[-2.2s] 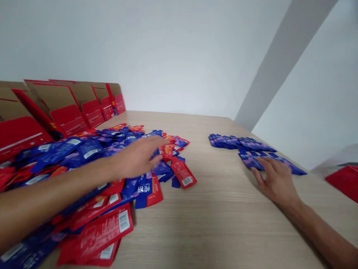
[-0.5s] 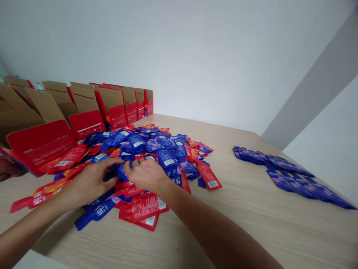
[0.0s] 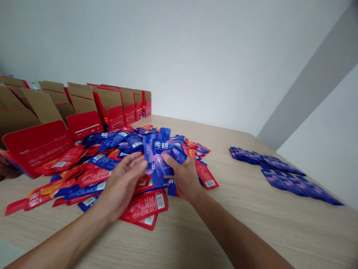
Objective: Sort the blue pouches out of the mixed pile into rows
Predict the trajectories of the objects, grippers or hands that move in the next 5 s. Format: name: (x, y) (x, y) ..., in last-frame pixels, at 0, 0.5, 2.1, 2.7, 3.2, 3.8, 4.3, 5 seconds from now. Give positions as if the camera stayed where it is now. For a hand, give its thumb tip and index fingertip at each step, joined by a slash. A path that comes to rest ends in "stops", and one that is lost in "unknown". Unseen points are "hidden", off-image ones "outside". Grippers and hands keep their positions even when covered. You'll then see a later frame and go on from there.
bunch of blue pouches: (161, 155) (188, 184) (278, 167) (266, 178) (266, 176) stops
blue pouch: hidden hidden (241, 173) (254, 171) (253, 172) (249, 172) stops
blue pouch: hidden hidden (213, 192) (213, 192) (208, 189) (201, 185) (230, 170) (240, 152)
left hand: (150, 162)/(143, 156) (191, 179)/(190, 176) (242, 159)/(235, 157) (255, 172)/(250, 165) (260, 183)/(257, 177) (184, 157)/(185, 145) (169, 171)/(174, 161) (170, 169)/(175, 159)
right hand: (161, 155)/(161, 153) (189, 187)/(195, 175) (274, 155)/(272, 165) (264, 172)/(264, 172) (267, 182)/(262, 176) (202, 206)/(196, 179) (235, 172)/(233, 174) (237, 157)/(238, 154)

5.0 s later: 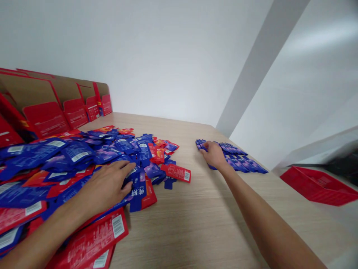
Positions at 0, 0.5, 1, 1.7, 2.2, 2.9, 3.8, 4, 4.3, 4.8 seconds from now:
fanned bunch of blue pouches: hidden (133, 171) (129, 164) (64, 143) (113, 161) (98, 156) (113, 162) (113, 162) (122, 158) (137, 163)
left hand: (132, 180)/(138, 166) (127, 177)/(130, 176) (120, 168)/(120, 163) (73, 143)/(74, 141) (94, 148)/(105, 152) (96, 149)/(104, 149) (116, 161)/(117, 160) (109, 158)/(111, 165) (119, 164)/(120, 163) (137, 175)/(142, 170)
right hand: (201, 150)/(201, 148) (142, 173)/(126, 170) (134, 170)/(132, 171) (128, 187)/(114, 173) (109, 144)/(109, 154) (124, 179)/(134, 180) (123, 157)/(126, 161) (122, 163)/(126, 164) (128, 160)/(133, 163) (143, 164)/(144, 165)

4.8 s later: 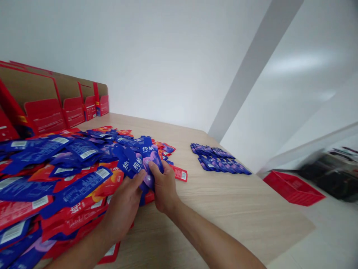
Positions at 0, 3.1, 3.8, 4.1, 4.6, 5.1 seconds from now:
fanned bunch of blue pouches: (140, 161) (217, 164) stops
right hand: (149, 161)/(149, 163) (229, 158)/(235, 160) (220, 161)/(222, 158) (179, 166)/(175, 155) (154, 183)/(144, 170) (151, 178)/(145, 169)

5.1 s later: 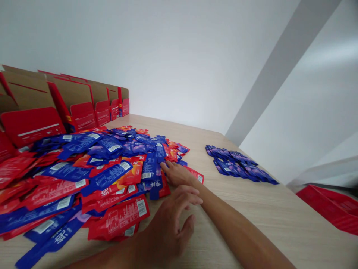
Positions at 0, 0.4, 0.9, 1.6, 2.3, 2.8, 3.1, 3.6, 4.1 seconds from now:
stack of blue pouches: (163, 167) (161, 165) (175, 161) (150, 176) (151, 178) (153, 179) (153, 181) (161, 186) (160, 186)
red pouch: (195, 176) (195, 176) (193, 174) (189, 172) (170, 180) stops
blue pouch: (182, 176) (182, 176) (182, 176) (182, 176) (183, 174) (184, 172) (194, 164) (193, 190) (193, 190)
left hand: (191, 218)/(203, 209) (190, 213)/(200, 204) (167, 176)/(166, 171) (155, 168)/(155, 160) (161, 169)/(157, 161) (165, 172)/(158, 164) (167, 172)/(159, 166) (176, 180)/(165, 174) (173, 180)/(163, 174)
right hand: (166, 174)/(160, 165) (165, 169)/(157, 161) (181, 165)/(172, 157) (181, 177)/(180, 160) (166, 176)/(171, 171) (179, 158)/(182, 155) (199, 168)/(200, 171) (222, 162)/(229, 165) unknown

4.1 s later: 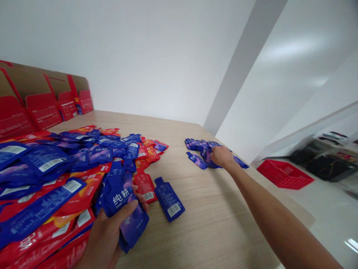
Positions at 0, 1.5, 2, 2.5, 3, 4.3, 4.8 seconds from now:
stack of blue pouches: (125, 208) (125, 210) (137, 217) (145, 215) (148, 221) (150, 222) (190, 205)
blue pouch: (169, 200) (163, 195) (257, 180) (257, 175) (261, 181) stops
blue pouch: hidden hidden hidden hidden (158, 230) (244, 176) (248, 181)
left hand: (140, 197)/(132, 188) (142, 202)/(135, 194) (155, 206)/(141, 192) (159, 205)/(145, 191) (163, 215)/(147, 198) (171, 209)/(158, 202) (190, 180)/(190, 192)

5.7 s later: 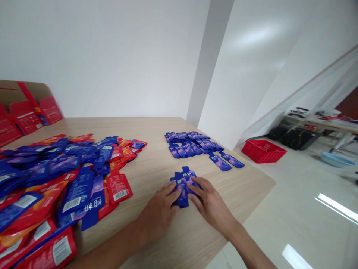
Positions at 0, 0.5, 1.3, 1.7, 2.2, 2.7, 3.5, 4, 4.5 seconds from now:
stack of blue pouches: (184, 186) (207, 167) (211, 164) (207, 165) stops
handful of blue pouches: hidden hidden hidden outside outside outside (1, 173) (84, 163) (101, 204)
left hand: (176, 208)/(183, 191) (206, 181)/(206, 171) (209, 185)/(209, 170) (131, 189)/(140, 168) (73, 216)/(87, 212) (101, 249)/(118, 230) (85, 226)/(96, 227) (21, 190)/(69, 185) (87, 208)/(87, 202)
right hand: (191, 193)/(186, 185) (214, 175)/(207, 169) (221, 170)/(215, 164) (204, 170)/(202, 159) (28, 165)/(32, 150) outside (4, 180)/outside (69, 173)/(67, 152) (108, 203)/(105, 193)

